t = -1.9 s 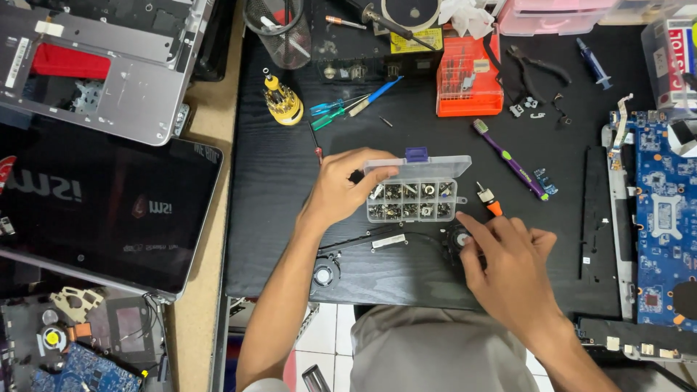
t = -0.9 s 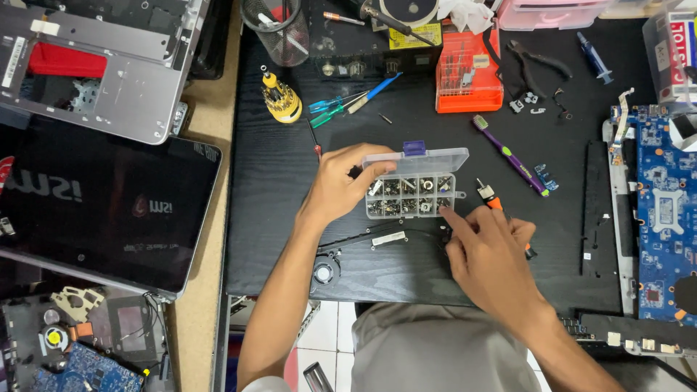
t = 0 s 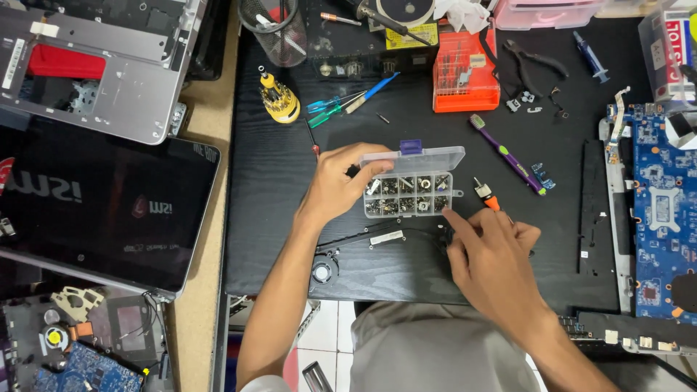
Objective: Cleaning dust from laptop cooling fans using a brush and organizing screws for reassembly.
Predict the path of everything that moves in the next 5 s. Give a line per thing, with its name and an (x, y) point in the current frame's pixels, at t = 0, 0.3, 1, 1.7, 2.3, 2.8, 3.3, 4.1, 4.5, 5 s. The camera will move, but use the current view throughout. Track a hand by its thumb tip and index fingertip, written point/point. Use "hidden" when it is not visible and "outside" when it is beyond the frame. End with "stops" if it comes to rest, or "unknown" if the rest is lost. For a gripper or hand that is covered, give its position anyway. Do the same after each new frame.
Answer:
right hand: (460, 239)/(444, 216) (460, 232)/(444, 212) (457, 231)/(439, 217) (458, 230)/(439, 212) (456, 236)/(436, 211) (442, 238)/(441, 211) (433, 237)/(440, 208) (432, 243)/(442, 212) (432, 238)/(442, 209) (437, 254)/(447, 225)

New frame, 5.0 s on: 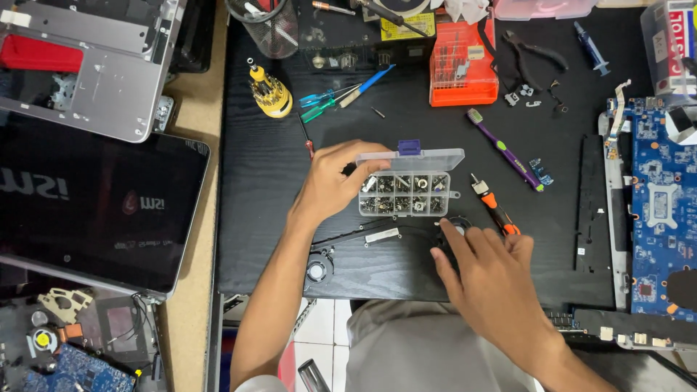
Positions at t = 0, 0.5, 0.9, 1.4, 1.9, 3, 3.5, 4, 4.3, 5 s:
right hand: (434, 253)/(445, 224) (432, 254)/(445, 223) (427, 237)/(438, 205) (438, 236)/(437, 210) (447, 230)/(437, 205) (447, 245)/(442, 214) (446, 242)/(441, 209) (451, 247)/(434, 223) (459, 236)/(446, 210) (466, 236)/(442, 211)

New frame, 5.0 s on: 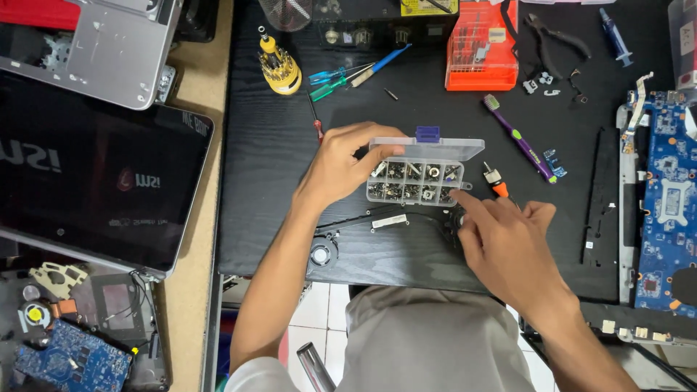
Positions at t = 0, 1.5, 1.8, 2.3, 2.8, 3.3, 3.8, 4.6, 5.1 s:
orange and black screwdriver: (505, 197) (518, 203) (534, 222) (535, 237) (503, 223) (499, 221) (495, 216) (501, 210) (517, 194)
left hand: (399, 147)/(405, 140) (399, 146)/(402, 139) (398, 147)/(402, 137) (398, 145)/(403, 138) (400, 145)/(407, 135) (399, 146)/(405, 135) (398, 145)/(405, 135) (398, 141)/(406, 131) (392, 140)/(398, 125)
right hand: (475, 224)/(452, 198) (515, 206)/(521, 204) (518, 219)/(532, 205) (538, 236)/(548, 226) (492, 212)/(503, 203) (489, 212)/(500, 204) (485, 210)/(500, 206) (491, 204)/(499, 201) (531, 190)/(517, 188)

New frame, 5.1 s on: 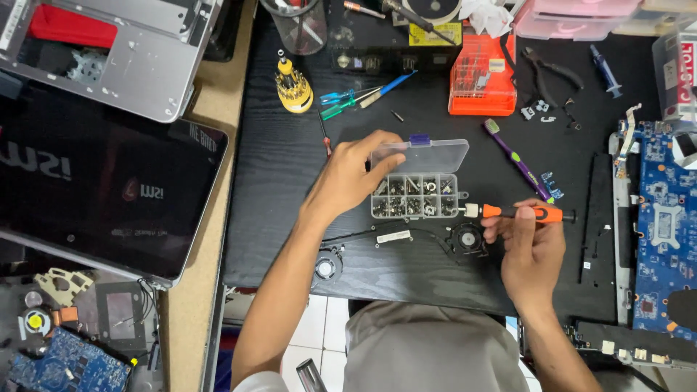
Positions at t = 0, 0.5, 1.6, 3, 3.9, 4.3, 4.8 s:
orange and black screwdriver: (516, 213) (513, 204) (514, 204) (517, 202) (521, 205) (528, 208) (568, 234)
left hand: (398, 159)/(404, 146) (411, 172)/(411, 141) (457, 213)/(461, 203) (462, 207)/(467, 200) (453, 212)/(456, 199) (467, 212)/(471, 202) (483, 240)/(491, 227)
right hand: (529, 210)/(516, 208) (530, 199)/(516, 199) (532, 198)/(516, 198) (537, 195)/(517, 199) (542, 198)/(522, 202) (549, 201)/(527, 202) (594, 235)/(566, 225)

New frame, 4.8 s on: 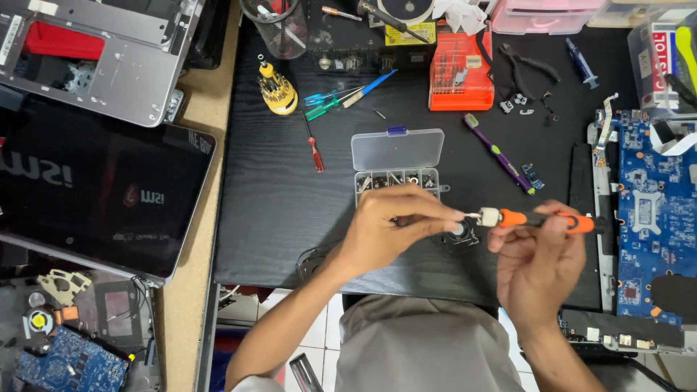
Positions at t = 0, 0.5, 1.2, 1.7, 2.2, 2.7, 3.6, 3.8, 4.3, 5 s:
orange and black screwdriver: (538, 221) (562, 264) (562, 262) (556, 253) (526, 242) (498, 238) (468, 241) (461, 237) (456, 241) (459, 234)
left hand: (452, 229)/(458, 215) (461, 257)/(464, 243) (466, 254)/(468, 241) (460, 241)/(460, 224) (449, 259)/(441, 220) (454, 256)/(444, 218) stops
right hand: (561, 221)/(538, 212) (584, 271)/(564, 256) (580, 268)/(562, 251) (579, 256)/(558, 243) (544, 242)/(535, 236) (492, 238)/(493, 231) (453, 247)/(458, 237) (449, 254)/(454, 231) (497, 252)/(468, 253) (494, 250)/(467, 248)

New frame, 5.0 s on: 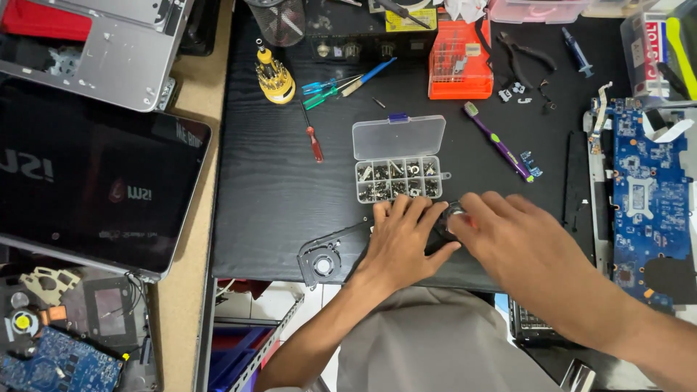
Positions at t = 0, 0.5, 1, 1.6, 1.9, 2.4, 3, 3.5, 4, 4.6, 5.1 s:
right hand: (497, 236)/(470, 234) (510, 247)/(462, 240) (489, 227)/(485, 246) (477, 235)/(461, 229) (488, 247)/(456, 220) (476, 230)/(485, 259) (481, 229)/(480, 243) (504, 243)/(476, 231) (491, 237)/(467, 236) (468, 247)/(469, 232) (479, 240)/(461, 231)

